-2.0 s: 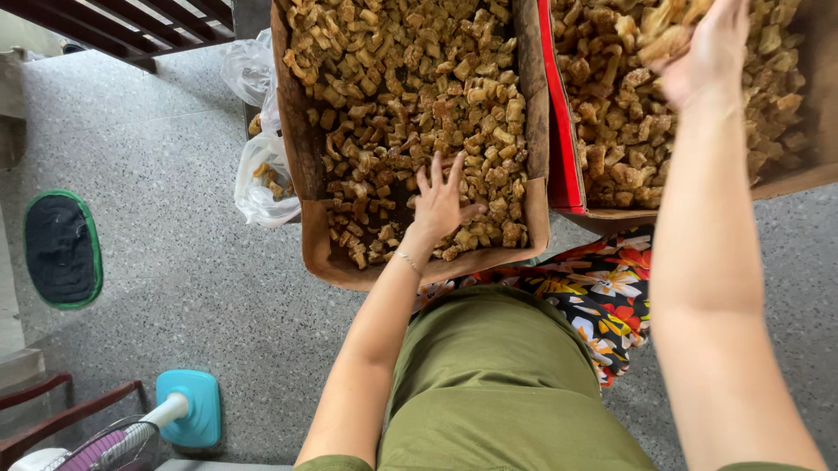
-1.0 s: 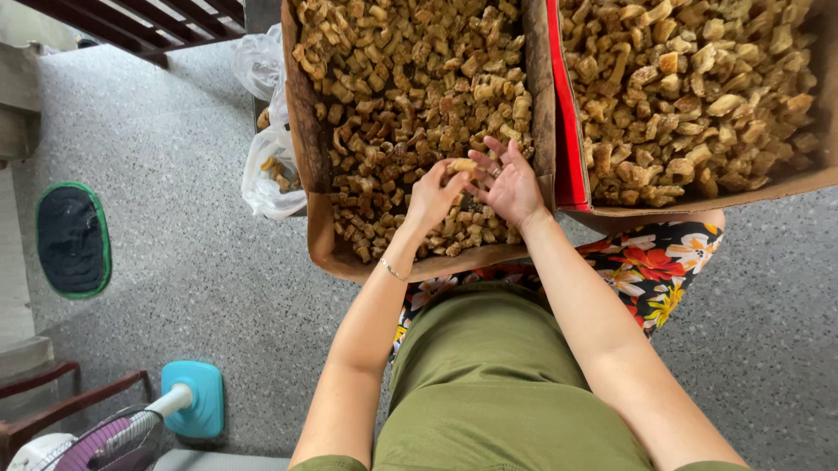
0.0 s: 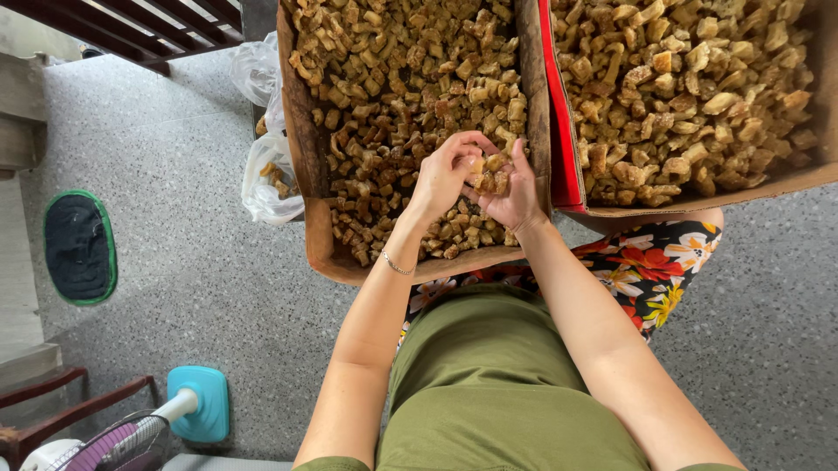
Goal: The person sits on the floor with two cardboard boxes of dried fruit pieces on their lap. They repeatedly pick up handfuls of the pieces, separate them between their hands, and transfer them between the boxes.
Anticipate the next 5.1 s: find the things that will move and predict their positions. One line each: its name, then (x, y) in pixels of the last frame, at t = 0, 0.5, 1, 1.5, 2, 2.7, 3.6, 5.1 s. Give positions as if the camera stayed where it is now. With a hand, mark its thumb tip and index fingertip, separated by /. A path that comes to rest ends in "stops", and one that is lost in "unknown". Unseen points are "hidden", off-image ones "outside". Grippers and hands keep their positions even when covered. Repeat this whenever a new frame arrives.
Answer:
handful of golden dried pieces: (491, 174) (492, 172) (498, 175) (516, 164) (508, 169) (490, 174) (497, 174) (488, 174)
left hand: (472, 155)/(482, 137) (481, 188)/(490, 169) (484, 176)/(488, 168) (494, 235)/(497, 214) (457, 230)/(461, 206) (476, 182)/(481, 146) (467, 159)/(471, 128) (482, 154)/(472, 151)
right hand: (523, 138)/(478, 141) (530, 139)/(475, 142) (518, 142)/(473, 147) (534, 141)/(516, 133) (523, 148)/(509, 139) (523, 141)/(478, 142) (520, 146)/(480, 146) (489, 159)/(479, 154)

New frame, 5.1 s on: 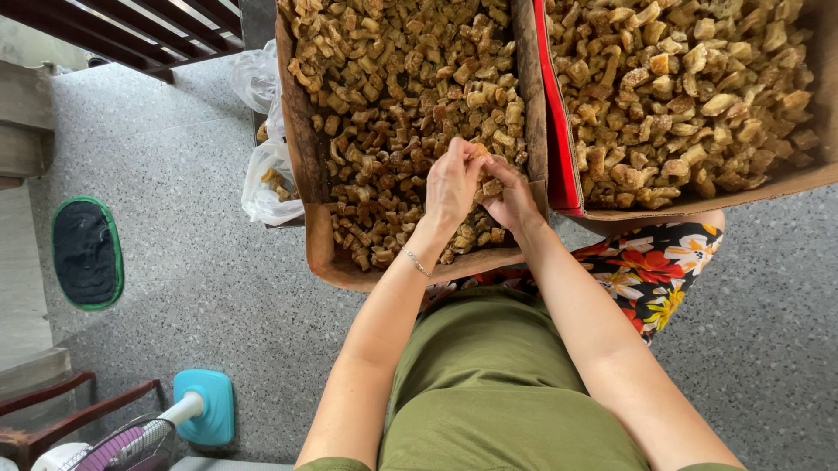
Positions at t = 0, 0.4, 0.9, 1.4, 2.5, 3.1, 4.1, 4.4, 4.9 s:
handful of golden dried pieces: (487, 175) (488, 175) (481, 177) (592, 92) hidden hidden hidden hidden hidden
handful of golden dried pieces: hidden hidden hidden hidden hidden (485, 181) (492, 184) (491, 180) (517, 163)
left hand: (480, 156)/(471, 153) (481, 162)/(472, 142) (466, 146)/(458, 179) (382, 174)/(358, 152) (429, 226)/(407, 204) (472, 184)/(468, 153) (486, 167)/(487, 140) (464, 162)/(459, 132) (405, 270)/(364, 212)
right hand: (488, 161)/(478, 155) (497, 155)/(479, 154) (497, 152)/(475, 158) (608, 66)/(597, 61) (492, 158)/(486, 155) (510, 146)/(476, 148) (524, 143)/(478, 155) (522, 150)/(478, 148) (519, 137)/(514, 129)

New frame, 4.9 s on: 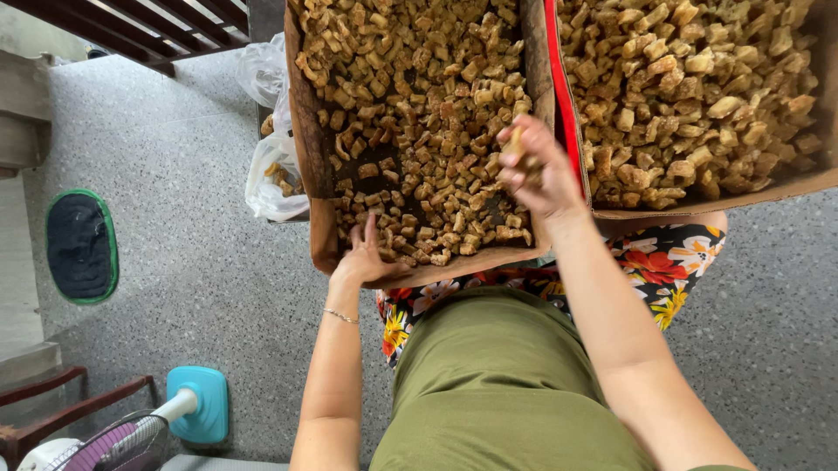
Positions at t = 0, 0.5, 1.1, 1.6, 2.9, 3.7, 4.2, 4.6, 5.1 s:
handful of golden dried pieces: hidden hidden (482, 179) (494, 180) (503, 175) (510, 172) (513, 172) (505, 172) (501, 175)
left hand: (408, 265)/(368, 207) (470, 229)/(447, 201) (476, 194)/(484, 144) (477, 180)/(492, 128) (498, 168)/(496, 148) (476, 197)/(456, 174) (501, 238)/(507, 203) (449, 173)/(457, 163) (485, 175)/(497, 137)
right hand: (527, 133)/(522, 125) (655, 46)/(682, 22) (516, 146)/(480, 150) (537, 143)/(481, 145) (544, 141)/(494, 137) (544, 141)/(513, 133) (554, 143)/(515, 133) (540, 141)/(502, 133) (532, 143)/(493, 139)

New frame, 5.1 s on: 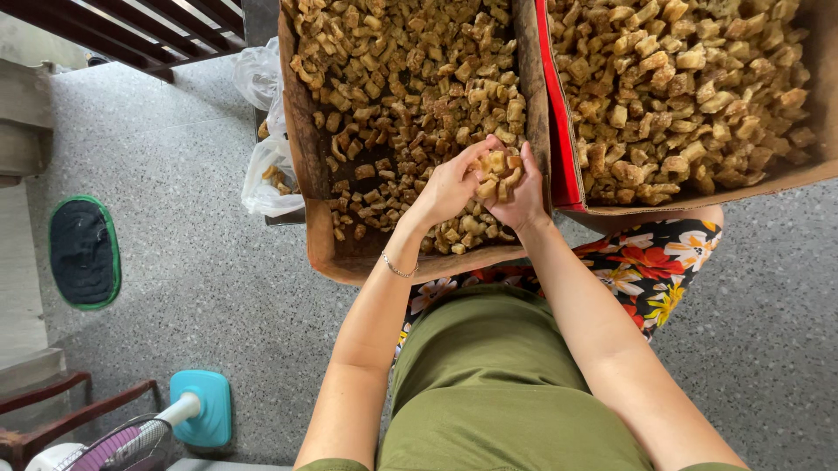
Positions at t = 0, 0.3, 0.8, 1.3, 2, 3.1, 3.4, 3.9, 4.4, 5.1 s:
handful of golden dried pieces: hidden hidden hidden hidden hidden hidden hidden (448, 178) (498, 176) (502, 162)
left hand: (481, 174)/(493, 136) (480, 169)/(483, 134) (459, 159)/(470, 133) (463, 159)/(467, 148) (477, 159)/(474, 159) (527, 178)/(530, 117) (464, 186)/(464, 154) (436, 153)/(457, 163) (462, 162)/(451, 126) (440, 221)/(423, 188)
right hand: (527, 142)/(489, 138) (528, 143)/(486, 138) (528, 143)/(482, 136) (508, 147)/(476, 146) (494, 156)/(483, 158) (645, 81)/(658, 67) (561, 117)/(560, 113) (504, 148)/(468, 154) (523, 143)/(484, 137) (523, 139)/(496, 131)

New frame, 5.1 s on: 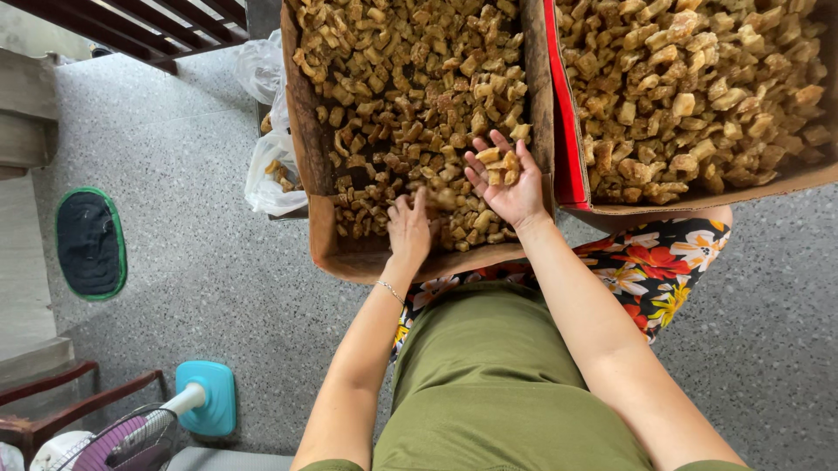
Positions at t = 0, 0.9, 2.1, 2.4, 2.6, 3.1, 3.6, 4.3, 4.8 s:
handful of golden dried pieces: (500, 165) (495, 170) (496, 170) (493, 171) (494, 174) (489, 172) (552, 122) hidden hidden
handful of golden dried pieces: hidden hidden hidden hidden hidden hidden hidden (442, 187) (488, 178)
left hand: (439, 223)/(422, 189) (472, 171)/(475, 142) (467, 150)/(484, 150) (461, 148)/(469, 143) (472, 162)/(477, 141) (467, 166)/(457, 128) (381, 206)/(352, 177) (437, 196)/(429, 177) (468, 166)/(472, 142)
right hand: (522, 142)/(495, 134) (533, 142)/(487, 136) (525, 142)/(485, 139) (526, 142)/(485, 140) (520, 143)/(476, 146) (519, 142)/(479, 140) (587, 97)/(561, 94) (499, 147)/(486, 141) (522, 144)/(478, 145)

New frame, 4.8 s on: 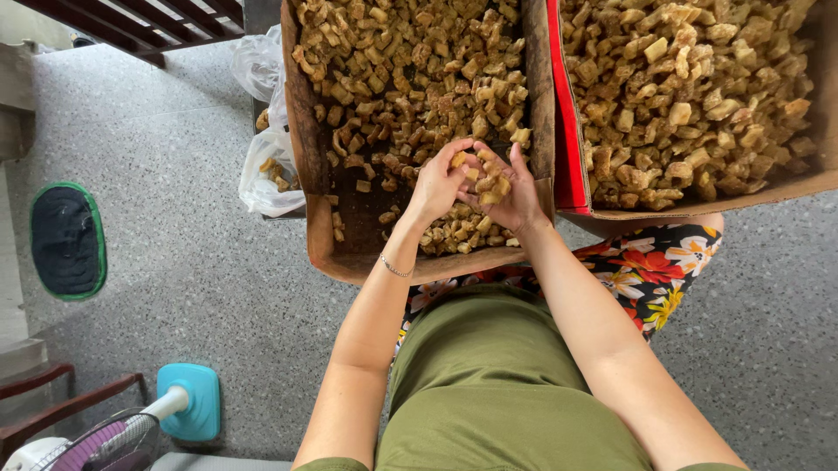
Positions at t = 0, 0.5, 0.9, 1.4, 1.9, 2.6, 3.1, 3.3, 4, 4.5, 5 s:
handful of golden dried pieces: (486, 178) (497, 176) (511, 172) (499, 172) (494, 179) (504, 170) (500, 169) (492, 171) (494, 172) (556, 125) hidden
left hand: (466, 165)/(471, 142) (475, 164)/(471, 143) (475, 212)/(460, 165) (418, 183)/(409, 176) (479, 184)/(490, 150) (488, 233)/(489, 203) (418, 188)/(421, 181) (455, 165)/(466, 155) (445, 167)/(446, 133) (451, 255)/(425, 216) (441, 256)/(430, 219)
right hand: (519, 145)/(476, 145) (522, 142)/(487, 139) (526, 148)/(514, 140) (510, 148)/(493, 138) (527, 140)/(479, 139) (523, 144)/(507, 147) (528, 140)/(498, 139) (526, 139)/(488, 138) (519, 143)/(491, 142) (597, 92)/(566, 93) outside

